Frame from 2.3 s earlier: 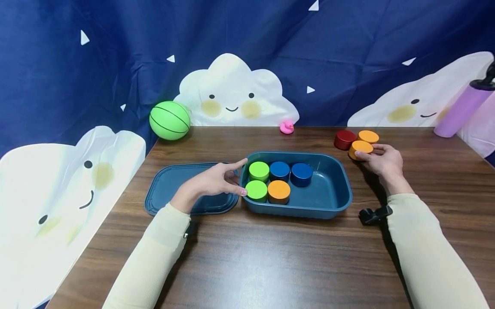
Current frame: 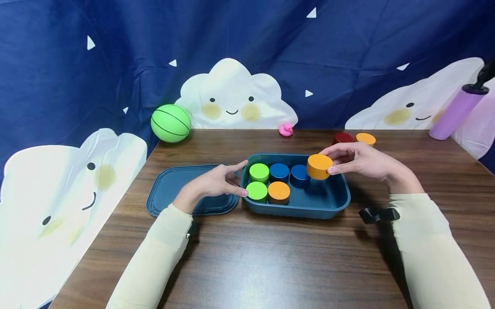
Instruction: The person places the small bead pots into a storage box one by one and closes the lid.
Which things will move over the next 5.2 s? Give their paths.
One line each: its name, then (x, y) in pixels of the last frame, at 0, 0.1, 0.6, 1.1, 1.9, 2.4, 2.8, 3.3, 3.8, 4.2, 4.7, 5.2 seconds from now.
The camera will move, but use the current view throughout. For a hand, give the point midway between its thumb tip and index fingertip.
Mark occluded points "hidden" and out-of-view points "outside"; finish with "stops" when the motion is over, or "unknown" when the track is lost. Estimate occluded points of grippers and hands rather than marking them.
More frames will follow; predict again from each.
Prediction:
orange bead pot: (319, 167) (318, 168) (312, 174) (307, 181) (321, 200) (318, 199) (308, 196) (302, 193) stops
right hand: (330, 161) (328, 163) (321, 170) (318, 176) (319, 189) (323, 194) (317, 188) (315, 174) (351, 142) (376, 140) (376, 137) (372, 137)

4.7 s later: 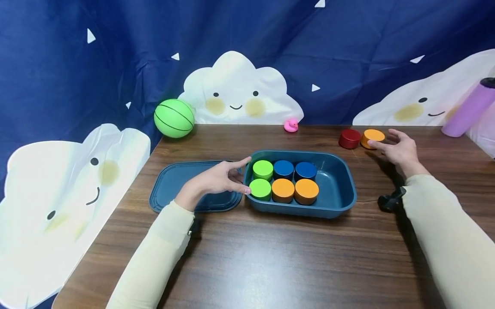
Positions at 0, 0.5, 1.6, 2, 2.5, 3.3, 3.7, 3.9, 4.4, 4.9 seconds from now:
orange bead pot: (373, 138) (372, 139) (370, 141) (350, 147) (339, 155) (335, 161) (335, 162) (332, 163) stops
right hand: (386, 134) (382, 134) (375, 139) (360, 144) (349, 151) (343, 157) (341, 159) (338, 161) (335, 165) (333, 165)

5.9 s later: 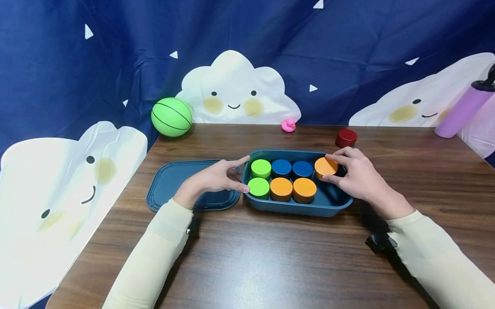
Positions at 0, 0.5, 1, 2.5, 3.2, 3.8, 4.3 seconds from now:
right hand: (330, 167) (330, 173) (330, 174) (355, 140) (356, 138) (350, 134) (345, 136)

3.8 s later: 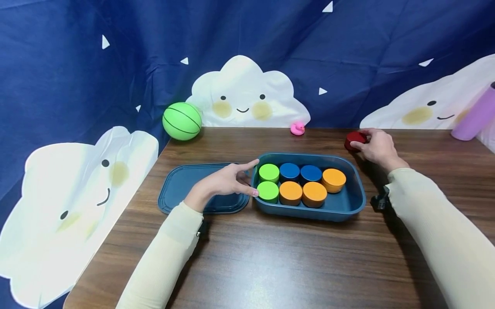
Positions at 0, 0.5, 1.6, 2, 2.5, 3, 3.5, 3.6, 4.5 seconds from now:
red bead pot: (355, 141) (349, 141) (308, 150) stops
right hand: (361, 137) (356, 139) (368, 148) (350, 141) (331, 141) (331, 139) (331, 140) (331, 140) (325, 145)

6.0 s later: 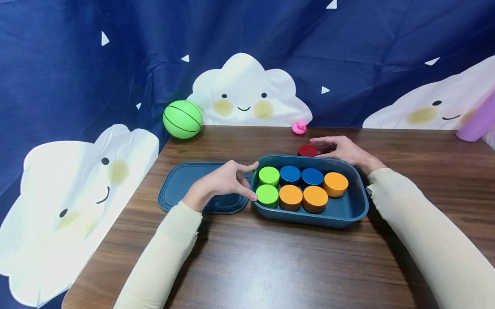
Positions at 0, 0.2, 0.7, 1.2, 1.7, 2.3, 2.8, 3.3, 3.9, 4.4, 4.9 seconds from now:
red bead pot: (307, 150) (307, 150) (308, 151) (310, 152) (315, 148) (345, 151) (352, 183) (346, 197) (342, 204) stops
right hand: (319, 149) (318, 149) (318, 152) (317, 152) (323, 144) (357, 147) (363, 180) (356, 195) (351, 205) (347, 204) (348, 208)

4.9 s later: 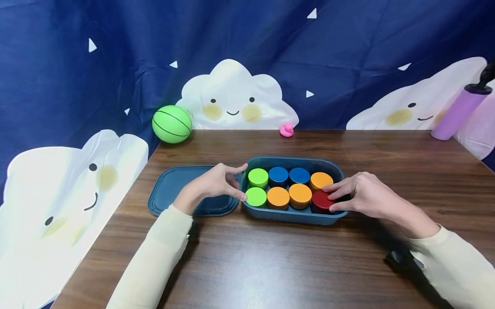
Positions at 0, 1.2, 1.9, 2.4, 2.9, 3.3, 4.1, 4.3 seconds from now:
teal box lid: (193, 191) (193, 191) (193, 191) (193, 192) (192, 191) (183, 191) (194, 167) (211, 161)
left hand: (254, 180) (216, 153) (162, 141) (160, 152) (152, 156) (136, 150) (131, 126) (152, 121)
right hand: (332, 205) (272, 187) (217, 175) (231, 174) (229, 175) (223, 174) (249, 142) (270, 137)

